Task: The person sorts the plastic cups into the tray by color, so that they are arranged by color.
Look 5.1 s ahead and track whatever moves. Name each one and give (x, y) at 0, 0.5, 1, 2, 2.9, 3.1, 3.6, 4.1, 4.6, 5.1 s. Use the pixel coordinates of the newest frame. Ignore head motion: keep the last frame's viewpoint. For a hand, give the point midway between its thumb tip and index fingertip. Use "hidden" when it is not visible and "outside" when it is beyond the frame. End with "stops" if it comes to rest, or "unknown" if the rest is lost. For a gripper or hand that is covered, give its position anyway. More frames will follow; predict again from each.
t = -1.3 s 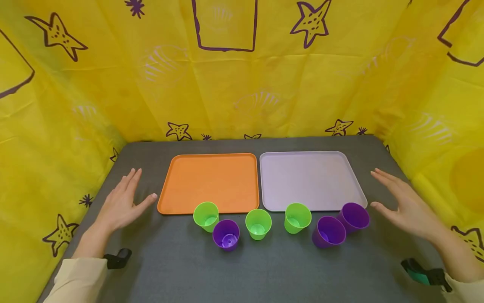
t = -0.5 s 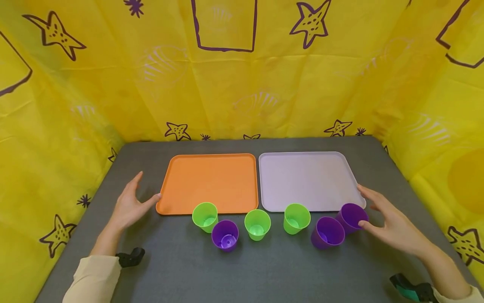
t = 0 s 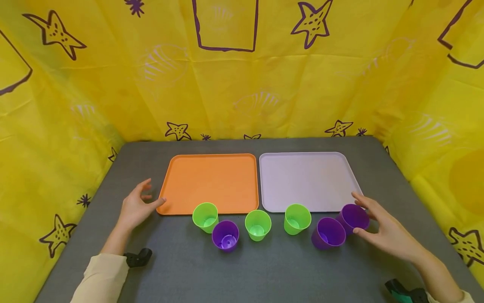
purple plastic cup: (352, 219) (353, 219) (353, 219) (346, 190) (294, 162) (279, 159) (243, 160) (217, 162) (204, 165) (190, 170)
left hand: (151, 189) (154, 193) (155, 197) stops
right hand: (354, 215) (351, 218) (351, 219) (346, 189) (291, 160) (275, 156) (237, 157) (210, 159) (197, 161) (183, 167)

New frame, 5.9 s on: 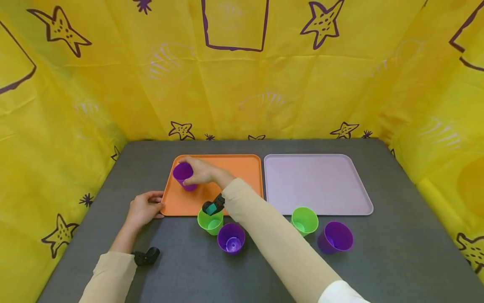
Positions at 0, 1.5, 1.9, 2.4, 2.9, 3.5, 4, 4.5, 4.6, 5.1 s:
right hand: (176, 172) (178, 165) (187, 185) (208, 214) (223, 231) (227, 237) stops

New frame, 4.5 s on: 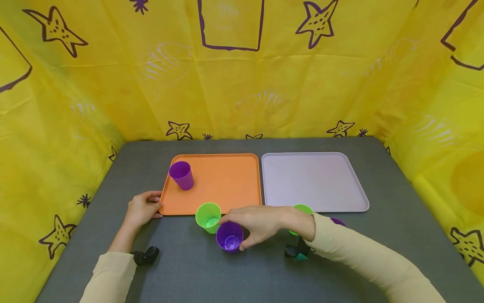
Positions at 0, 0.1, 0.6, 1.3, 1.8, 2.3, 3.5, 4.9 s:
purple plastic cup: (230, 237) (230, 237) (229, 233) (222, 206) (215, 179) (213, 168) (213, 173) (212, 175)
right hand: (225, 239) (225, 239) (226, 237) (218, 208) (212, 178) (210, 164) (208, 169) (209, 161)

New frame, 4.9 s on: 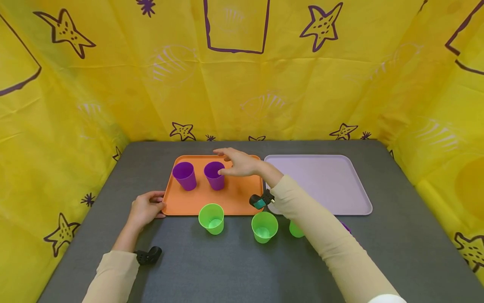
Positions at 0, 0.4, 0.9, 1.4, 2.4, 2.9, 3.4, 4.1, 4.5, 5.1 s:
purple plastic cup: (346, 229) (346, 229) (346, 229) (346, 229) (346, 229) (346, 229) (346, 229) (339, 236) (347, 224) (340, 197)
right hand: (213, 162) (215, 158) (224, 163) (255, 169) (333, 207) (340, 228) (338, 236) (339, 237) (348, 225) (342, 198)

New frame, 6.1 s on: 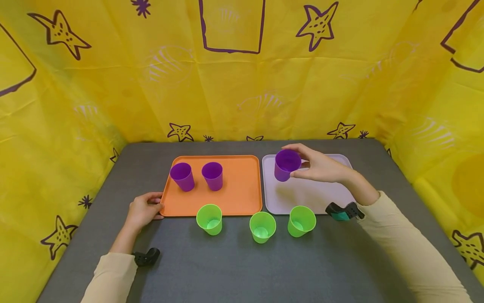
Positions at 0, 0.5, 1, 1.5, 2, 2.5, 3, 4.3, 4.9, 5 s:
purple plastic cup: (287, 164) (264, 166) (250, 170) (243, 173) stops
right hand: (285, 164) (261, 164) (245, 168) (239, 170) (239, 172) (240, 168) (249, 162) (326, 155) (363, 170) (367, 173)

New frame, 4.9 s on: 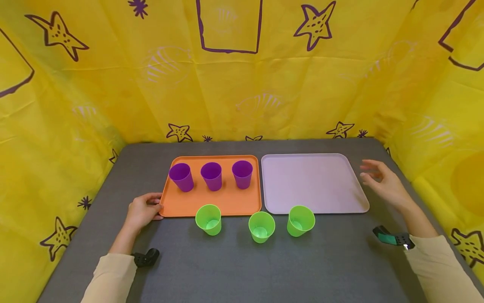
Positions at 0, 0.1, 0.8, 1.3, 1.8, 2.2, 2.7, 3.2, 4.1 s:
right hand: (362, 169) (365, 172) (367, 192) (364, 195) stops

